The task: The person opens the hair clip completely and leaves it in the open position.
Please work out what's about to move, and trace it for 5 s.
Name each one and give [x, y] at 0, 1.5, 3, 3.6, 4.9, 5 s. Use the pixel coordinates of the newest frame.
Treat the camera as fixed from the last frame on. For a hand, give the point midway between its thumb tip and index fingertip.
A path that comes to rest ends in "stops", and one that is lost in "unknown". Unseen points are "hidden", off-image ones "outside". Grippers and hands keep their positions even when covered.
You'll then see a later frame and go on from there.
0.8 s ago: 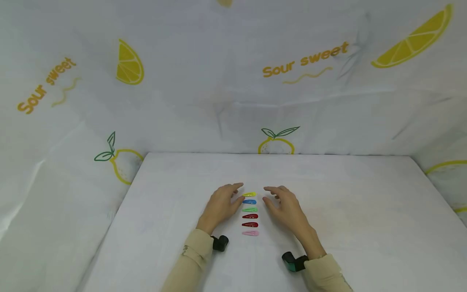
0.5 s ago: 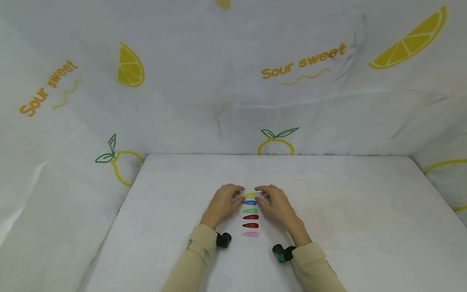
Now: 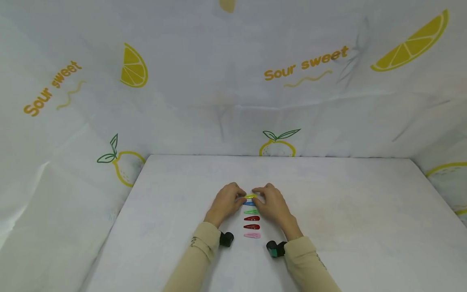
yellow hair clip: [250, 196] [253, 196] [263, 220] stops
left hand: [251, 198] [255, 198] [265, 223] stops
right hand: [259, 197] [258, 199] [266, 222] stops

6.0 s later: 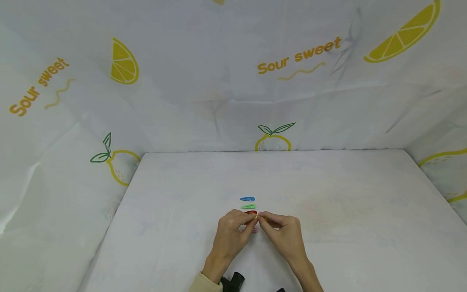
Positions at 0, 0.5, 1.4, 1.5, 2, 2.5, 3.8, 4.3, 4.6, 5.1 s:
yellow hair clip: [259, 217] [260, 217] [265, 214] [266, 212] [273, 204] [275, 197] [275, 196] [276, 196] [275, 195] hidden
left hand: [263, 220] [263, 218] [265, 217] [266, 216] [273, 207] [275, 199] [275, 199] [276, 198] [274, 196] [262, 190]
right hand: [264, 219] [265, 219] [272, 216] [273, 216] [281, 208] [283, 201] [284, 198] [284, 198] [282, 197] [269, 193]

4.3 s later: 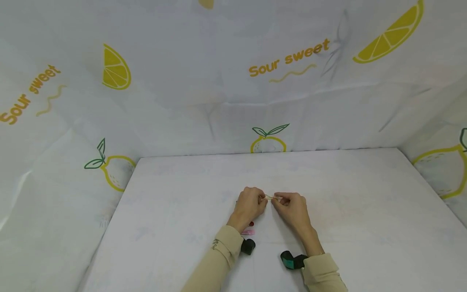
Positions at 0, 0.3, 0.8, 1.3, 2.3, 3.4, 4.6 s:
left hand: [271, 199] [270, 197] [257, 192] [246, 194] [245, 201] [245, 200] [249, 205]
right hand: [280, 199] [277, 198] [264, 195] [253, 199] [250, 202] [249, 201] [251, 205]

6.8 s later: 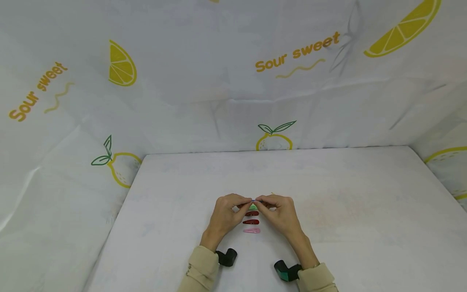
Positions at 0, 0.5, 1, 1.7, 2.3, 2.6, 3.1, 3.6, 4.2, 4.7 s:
blue hair clip: [255, 200] [255, 199] [256, 199] [264, 199] [275, 205] [279, 205] stops
left hand: [257, 203] [258, 203] [259, 204] [264, 202] [272, 207] [277, 209] stops
right hand: [260, 204] [261, 203] [262, 202] [271, 203] [282, 208] [286, 209] [289, 208] stops

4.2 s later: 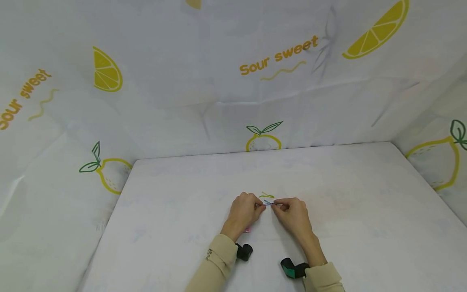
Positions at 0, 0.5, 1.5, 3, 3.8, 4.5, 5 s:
left hand: [270, 206] [269, 206] [251, 200] [243, 209] stops
right hand: [279, 206] [279, 205] [262, 203] [249, 209] stops

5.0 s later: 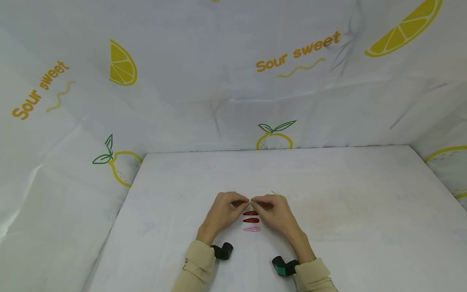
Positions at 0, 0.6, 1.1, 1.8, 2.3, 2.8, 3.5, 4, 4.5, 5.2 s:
green hair clip: [251, 202] [252, 202] [253, 201] [254, 201] [254, 200] [255, 200] [258, 196] [264, 191] [264, 193] [262, 196]
left hand: [254, 205] [255, 205] [256, 205] [257, 204] [257, 204] [258, 205] [258, 200] stops
right hand: [256, 205] [257, 205] [258, 205] [259, 204] [260, 203] [261, 204] [265, 200] [272, 195] stops

